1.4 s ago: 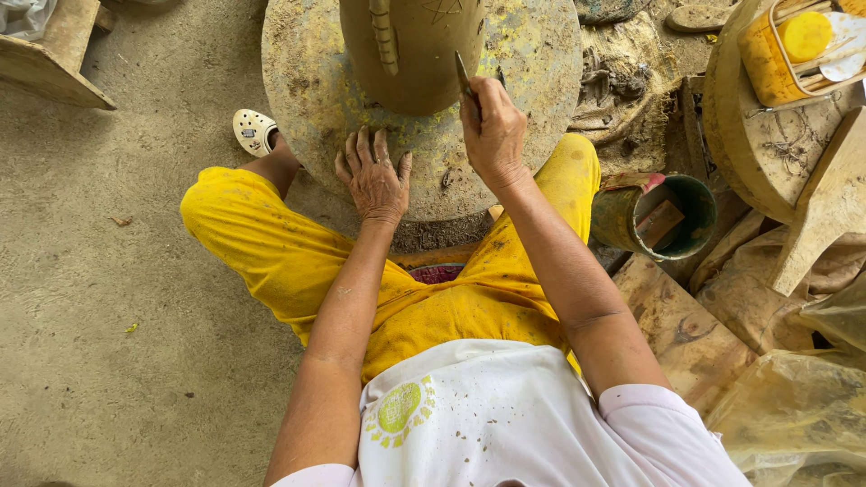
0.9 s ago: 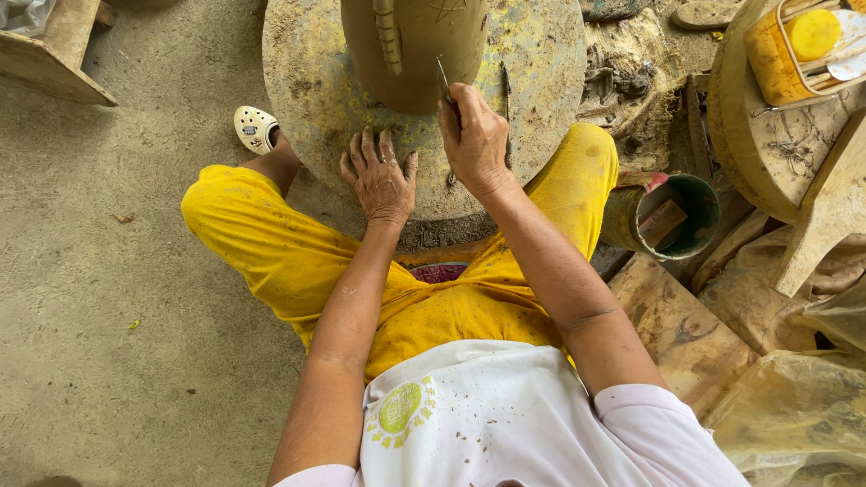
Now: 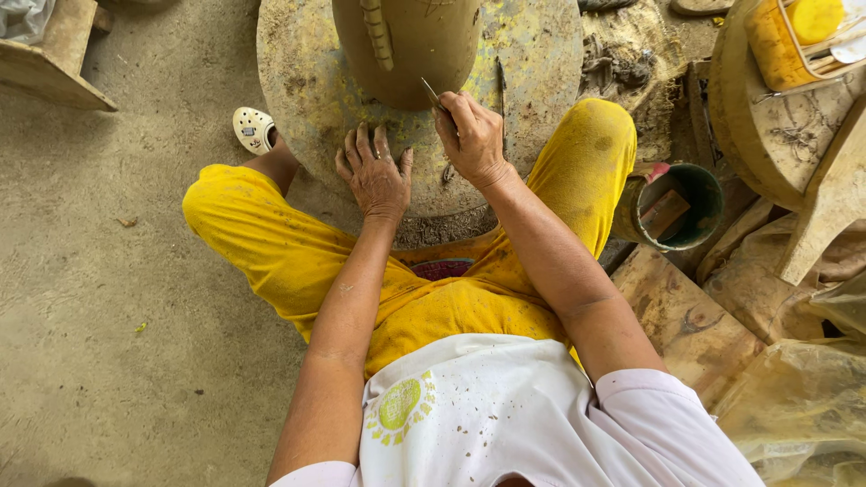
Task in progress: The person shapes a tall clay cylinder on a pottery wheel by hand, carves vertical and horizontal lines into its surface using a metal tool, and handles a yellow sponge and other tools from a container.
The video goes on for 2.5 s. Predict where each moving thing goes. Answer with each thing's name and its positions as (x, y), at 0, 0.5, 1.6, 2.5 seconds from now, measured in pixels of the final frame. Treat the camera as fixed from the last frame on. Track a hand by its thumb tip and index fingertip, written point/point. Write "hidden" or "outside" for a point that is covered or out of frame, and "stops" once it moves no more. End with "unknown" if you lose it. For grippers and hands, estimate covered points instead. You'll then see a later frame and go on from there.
metal carving tool: (434, 97) (448, 111) (455, 90) (469, 65)
round pottery wheel: (419, 124) (419, 130) (434, 126) (437, 127)
right hand: (442, 107)/(445, 102) (450, 120)/(454, 115) (462, 107)/(468, 104) (467, 83)/(475, 76)

